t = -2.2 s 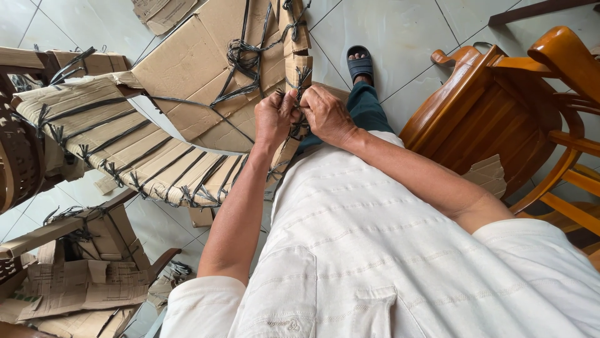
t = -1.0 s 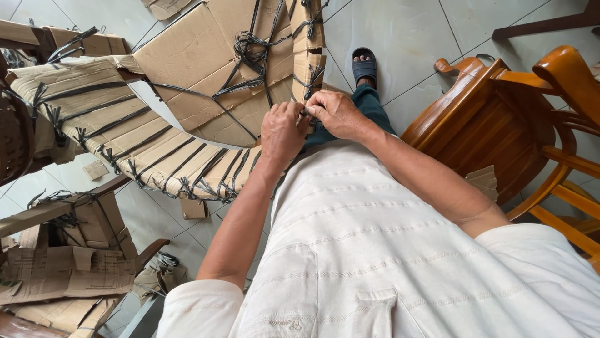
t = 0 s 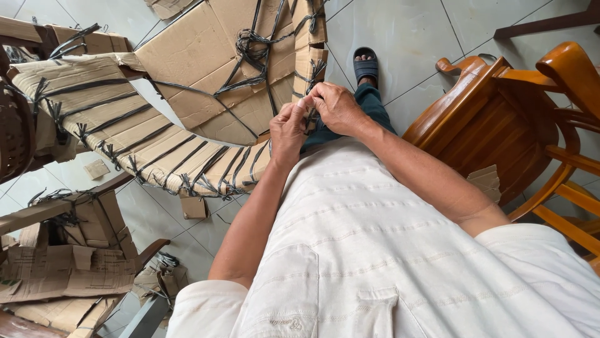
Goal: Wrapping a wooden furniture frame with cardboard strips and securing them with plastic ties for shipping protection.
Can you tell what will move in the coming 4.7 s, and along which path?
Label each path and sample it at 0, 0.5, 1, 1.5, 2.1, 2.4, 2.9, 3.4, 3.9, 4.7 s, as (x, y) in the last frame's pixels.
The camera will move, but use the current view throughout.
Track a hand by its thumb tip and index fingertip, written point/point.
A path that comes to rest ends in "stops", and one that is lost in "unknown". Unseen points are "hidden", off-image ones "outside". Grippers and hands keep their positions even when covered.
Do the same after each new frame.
black plastic tie string: (308, 107) (307, 109) (309, 109) (308, 104) (305, 107) (306, 108) (316, 102) (317, 104) (322, 99) (319, 97)
left hand: (304, 100)/(311, 101) (305, 108)/(302, 111) (308, 110)/(311, 113) (299, 98)/(300, 102) (305, 113)/(302, 104) (305, 110)/(300, 114) (301, 107)/(298, 115) (295, 102)/(295, 110) (323, 108)/(321, 104) (315, 105)/(312, 107)
right hand: (311, 95)/(313, 103) (313, 95)/(314, 104) (311, 96)/(314, 103) (309, 96)/(312, 103) (307, 97)/(312, 104) (310, 98)/(318, 102) (338, 95)/(344, 103) (341, 98)/(348, 107) (328, 98)/(335, 105) (326, 76)/(324, 83)

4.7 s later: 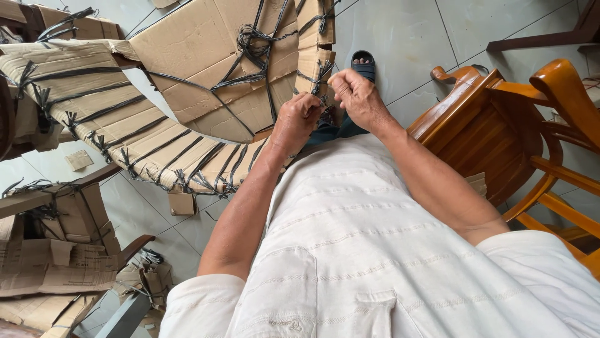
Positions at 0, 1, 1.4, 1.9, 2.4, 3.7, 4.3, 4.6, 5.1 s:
left hand: (319, 106)/(316, 108) (314, 98)/(315, 97) (310, 98)/(305, 89) (308, 103)/(302, 84) (311, 109)/(298, 79) (315, 109)/(313, 102) (317, 106)/(313, 105) stops
right hand: (333, 77)/(330, 84) (325, 95)/(324, 102) (318, 99)/(318, 101) stops

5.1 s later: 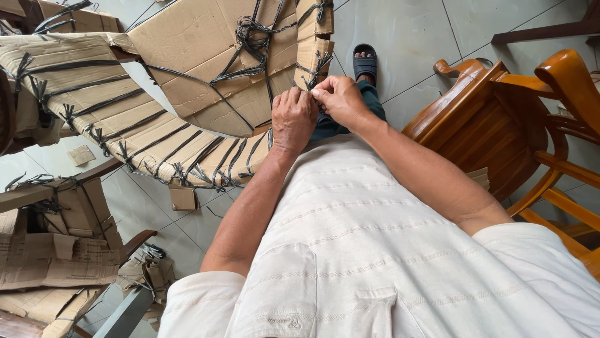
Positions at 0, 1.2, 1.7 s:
left hand: (311, 100)/(308, 101) (265, 151)/(237, 138) (235, 161)/(251, 170)
right hand: (313, 91)/(314, 91) (334, 51)/(327, 64) outside/(324, 26)

